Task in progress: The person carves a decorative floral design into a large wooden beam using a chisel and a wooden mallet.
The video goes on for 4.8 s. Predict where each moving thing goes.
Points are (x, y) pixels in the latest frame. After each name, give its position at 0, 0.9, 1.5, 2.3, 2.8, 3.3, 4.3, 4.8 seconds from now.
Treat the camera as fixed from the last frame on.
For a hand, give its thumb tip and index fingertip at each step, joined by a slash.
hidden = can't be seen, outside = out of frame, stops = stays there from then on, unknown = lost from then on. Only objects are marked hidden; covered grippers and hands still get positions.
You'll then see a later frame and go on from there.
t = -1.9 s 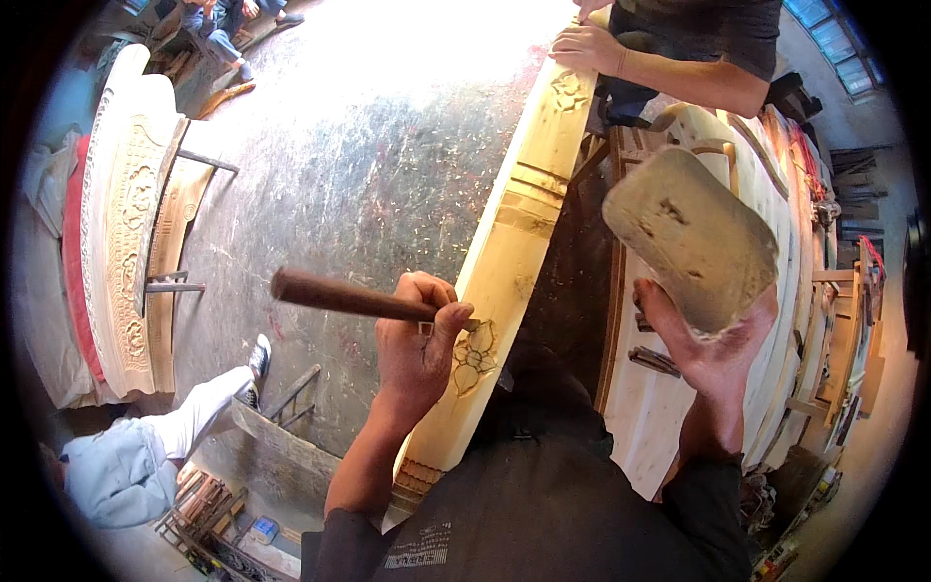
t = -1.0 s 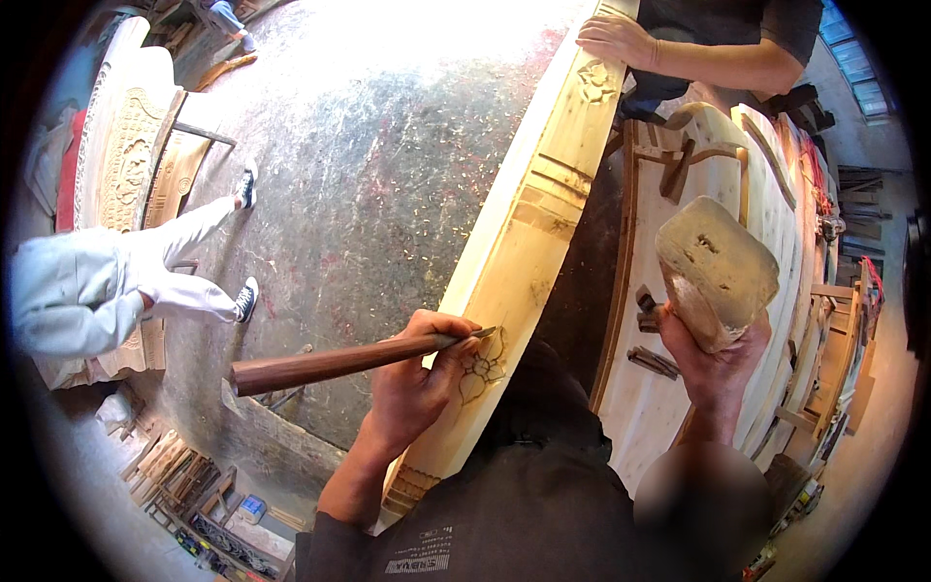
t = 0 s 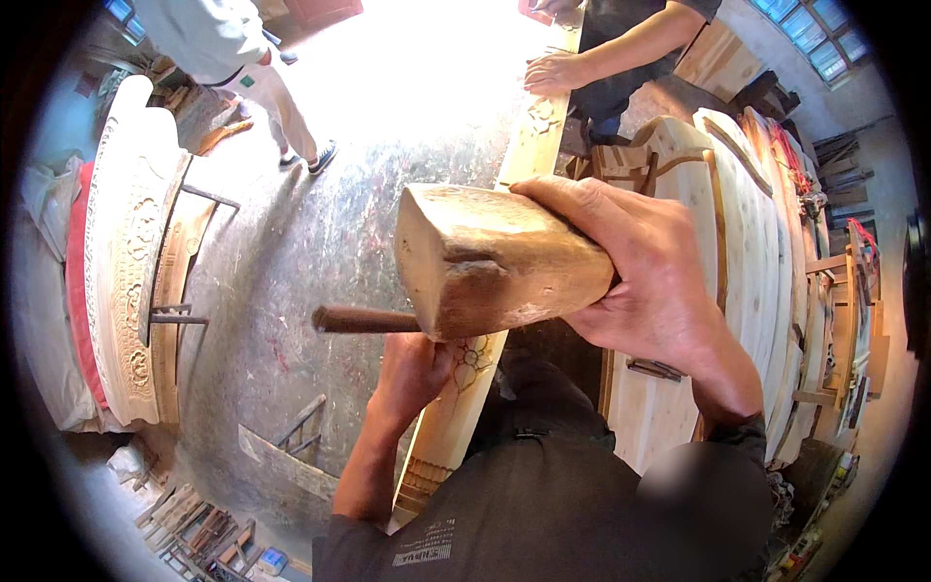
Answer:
wood-handled chisel: (386, 322) hidden hidden (429, 226) (503, 264) (497, 274) (524, 284) (339, 283)
wooden mallet: (502, 259) (503, 221) (522, 223) (576, 189) (627, 148) (662, 118) (577, 190) (709, 188)
left hand: (460, 333)/(457, 322) (477, 321)/(474, 311) (459, 315)/(459, 304) (466, 301)/(461, 296) (472, 324)/(469, 313) (478, 325)/(472, 305) (476, 327)/(485, 300) (403, 288)/(401, 289)
right hand: (533, 273)/(526, 184) (545, 234)/(536, 124) (551, 242)/(553, 133) (590, 250)/(595, 150) (627, 207)/(645, 132) (629, 202)/(665, 157) (608, 201)/(621, 121) (655, 238)/(663, 221)

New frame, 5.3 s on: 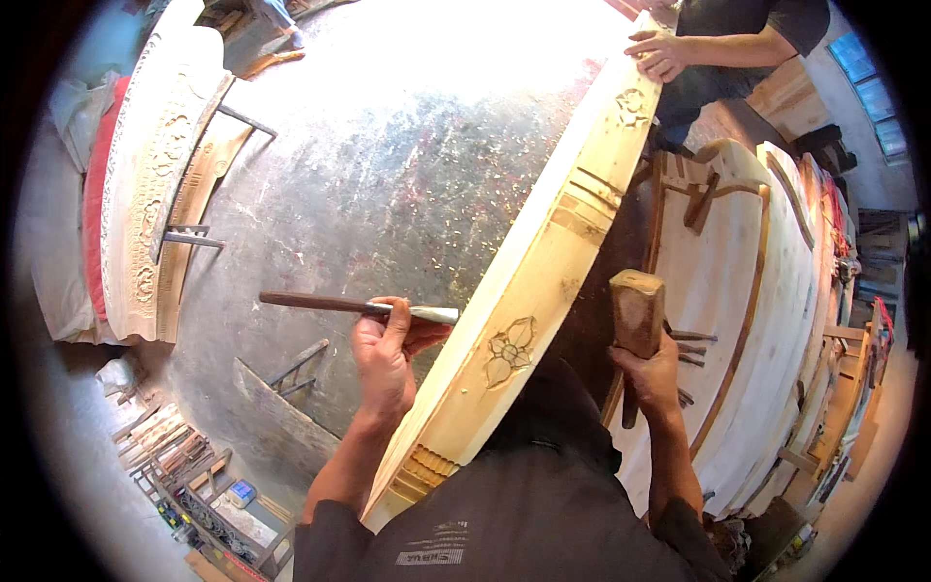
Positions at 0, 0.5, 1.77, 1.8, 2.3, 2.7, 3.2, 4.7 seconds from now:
wood-handled chisel: (358, 306) (348, 347) (376, 317) (376, 317) (384, 303) (408, 293) (469, 299) (416, 377)
wooden mallet: (637, 320) (611, 336) (631, 334) (631, 335) (654, 315) (661, 288) (520, 224) (578, 231)
left hand: (398, 301)/(408, 305) (425, 344)/(415, 334) (456, 349)/(445, 338) (457, 349)/(445, 338) (462, 346)/(452, 338) (480, 351)/(465, 346) (495, 350)/(473, 349) (487, 369)/(441, 402)
right hand: (612, 351)/(623, 326) (593, 369)/(601, 342) (607, 369)/(620, 337) (608, 368)/(621, 336) (628, 351)/(643, 319) (637, 329)/(662, 282) (628, 224)/(549, 132) (633, 277)/(647, 163)

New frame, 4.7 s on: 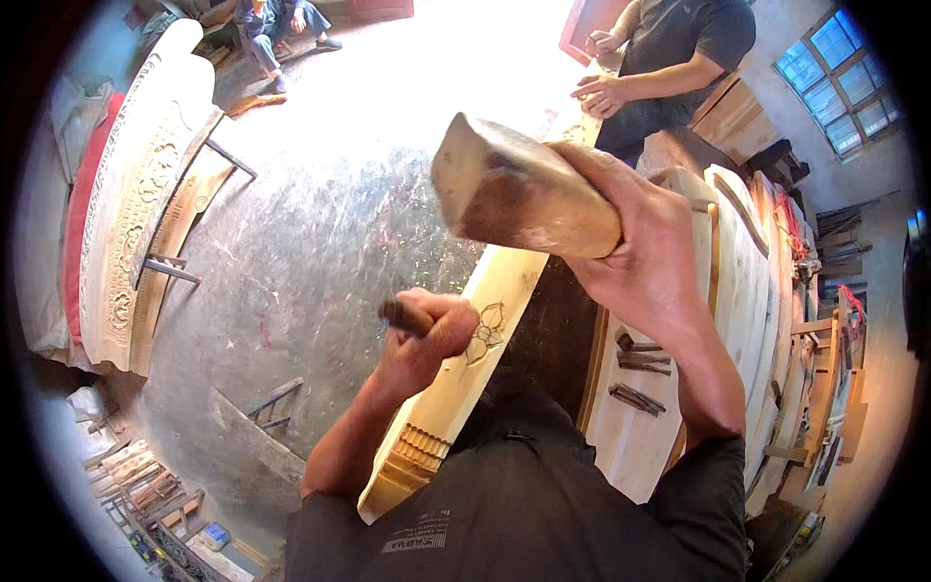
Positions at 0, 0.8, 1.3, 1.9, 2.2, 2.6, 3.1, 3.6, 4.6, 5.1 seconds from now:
wood-handled chisel: (415, 322) (437, 295) (455, 316) (553, 412) (571, 427) (567, 402) (573, 389) (575, 351) (580, 364) (574, 360)
wooden mallet: (524, 192) (784, 102) (655, 146) (657, 260) (670, 302) (658, 305) (659, 301) (655, 293) (762, 296) (838, 323)
left hand: (470, 306)/(433, 348) (483, 270)/(470, 324) (493, 293)/(479, 339) (567, 398)/(560, 378) (630, 450)/(582, 447) (625, 417)/(580, 418) (629, 392)/(587, 397) (617, 346)/(589, 345) (634, 354)/(595, 361) (625, 342)/(584, 357)
right hand: (565, 226)/(556, 143) (725, 94)/(703, 52) (569, 232)/(558, 127) (623, 293)/(628, 285) (636, 332)/(642, 313) (627, 334)/(632, 328) (626, 333)/(632, 327) (624, 325)/(630, 320) (701, 309)/(741, 260) (774, 330)/(805, 269)

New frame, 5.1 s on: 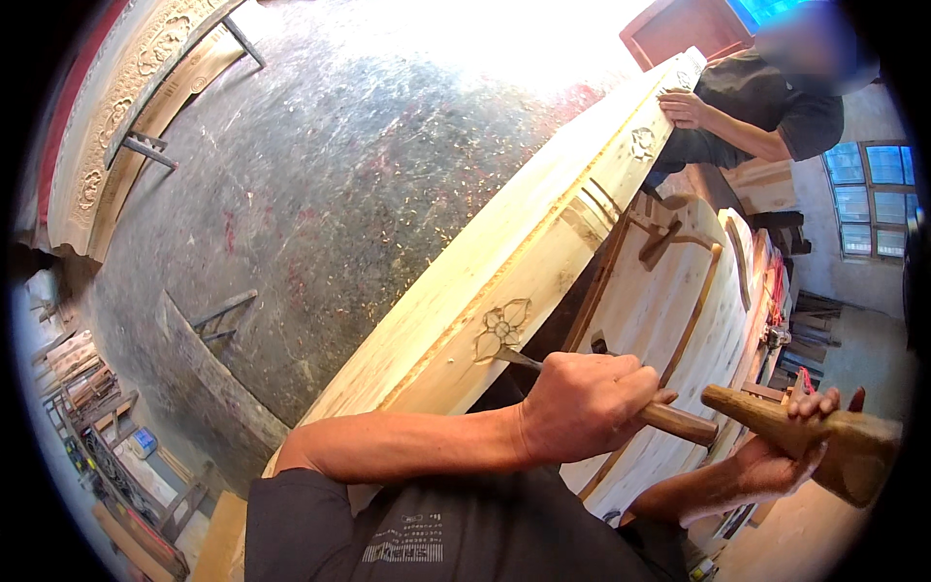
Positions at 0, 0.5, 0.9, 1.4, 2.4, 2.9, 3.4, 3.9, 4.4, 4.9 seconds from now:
wood-handled chisel: (608, 399) (600, 408) (586, 437) (581, 432) (575, 427) (559, 448) (580, 451) (583, 448) (581, 437) (593, 417)
wooden mallet: (829, 444) (731, 394) (766, 462) (802, 486) (704, 460) (732, 456) (737, 456) (745, 442) (745, 437) (759, 434)
left hand: (663, 396)/(623, 401) (655, 411)/(616, 411) (641, 454)/(600, 448) (646, 439)/(590, 441) (639, 421)/(580, 427) (607, 464)/(572, 454) (576, 459)/(601, 446) (596, 485)/(606, 441) (602, 468)/(600, 430) (608, 447)/(602, 405)
right hand: (783, 429)/(821, 382) (735, 397)/(770, 375) (718, 409)/(747, 399) (753, 436)/(811, 413) (729, 439)/(779, 408) (674, 416)/(733, 396) (682, 418)/(735, 403) (688, 403)/(744, 385) (683, 399)/(737, 377) (695, 391)/(752, 366)

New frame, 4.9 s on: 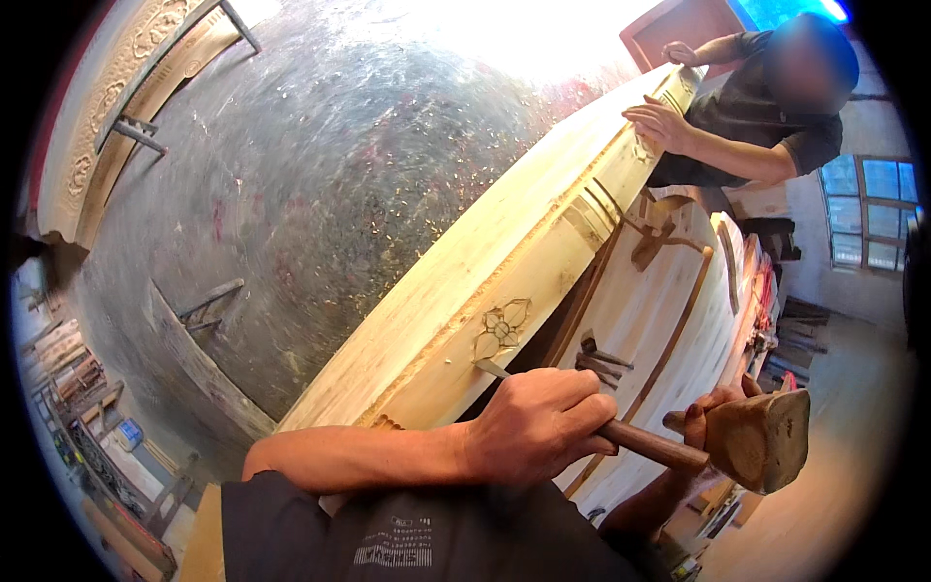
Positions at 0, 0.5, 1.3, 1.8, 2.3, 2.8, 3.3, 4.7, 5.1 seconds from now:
wood-handled chisel: (594, 423) (594, 380) (523, 322) (565, 469) (569, 454) (587, 415) (586, 396) (578, 448) (592, 416)
wooden mallet: (755, 441) (823, 412) (791, 214) (779, 381) (775, 379) (795, 476) (812, 411) (785, 459) (817, 487)
left hand: (608, 453)/(604, 411) (591, 398)/(588, 376) (525, 369)/(532, 368) (563, 495)/(583, 466) (575, 483)/(584, 446) (592, 440)/(590, 408) (597, 417)/(589, 393) (588, 479)/(591, 443) (601, 444)/(595, 414)
right hand: (693, 397)/(749, 373) (744, 366)/(794, 325) (753, 308)/(794, 265) (706, 374)/(756, 336) (706, 369)/(757, 332) (749, 400)/(801, 366) (789, 414)/(823, 346) (735, 406)/(752, 399) (766, 422)/(826, 406)

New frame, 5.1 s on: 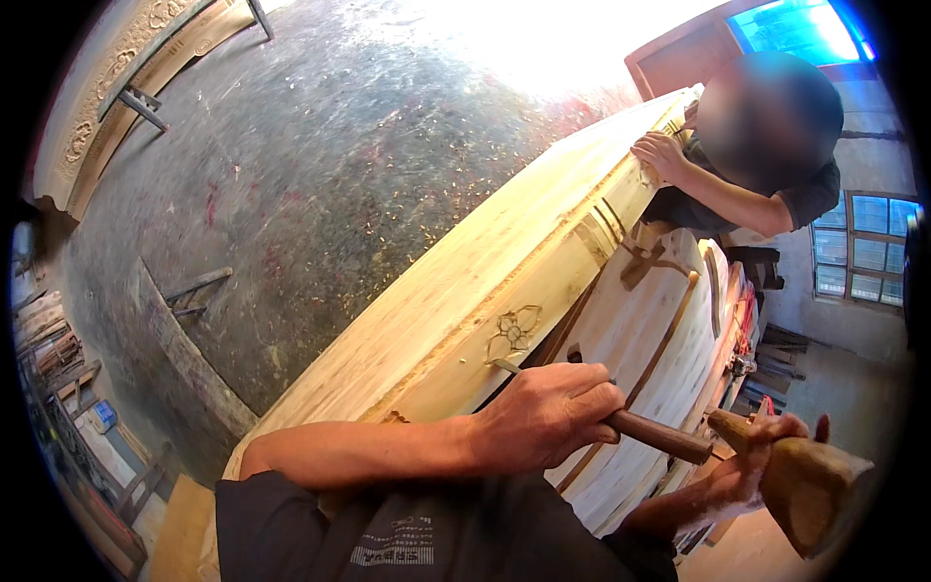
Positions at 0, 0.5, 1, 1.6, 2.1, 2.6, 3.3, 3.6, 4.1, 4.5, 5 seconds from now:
wood-handled chisel: (602, 413) (602, 399) (464, 297) (483, 318) (493, 306) (494, 291) (592, 376) (602, 387) (445, 308) (468, 310) (518, 323)
wooden mallet: (803, 483) (741, 396) (752, 442) (721, 434) (715, 436) (709, 432) (699, 359) (741, 415) (734, 420) (716, 425) (727, 413)
left hand: (609, 440)/(606, 411) (608, 425)/(600, 400) (487, 327)/(519, 294) (537, 323)/(495, 343) (538, 304)/(496, 335) (543, 285)/(504, 328) (598, 382)/(578, 375) (613, 386)/(591, 381) (506, 282)/(472, 334) (526, 289)/(485, 335) (565, 321)/(535, 350)
right hand: (754, 425)/(808, 412) (748, 414)/(778, 379) (701, 410)/(748, 386) (662, 424)/(709, 394) (657, 426)/(703, 398) (652, 426)/(697, 395) (710, 384)/(752, 344) (725, 395)/(756, 371) (683, 401)/(719, 382) (640, 419)/(703, 393) (674, 402)/(726, 383)

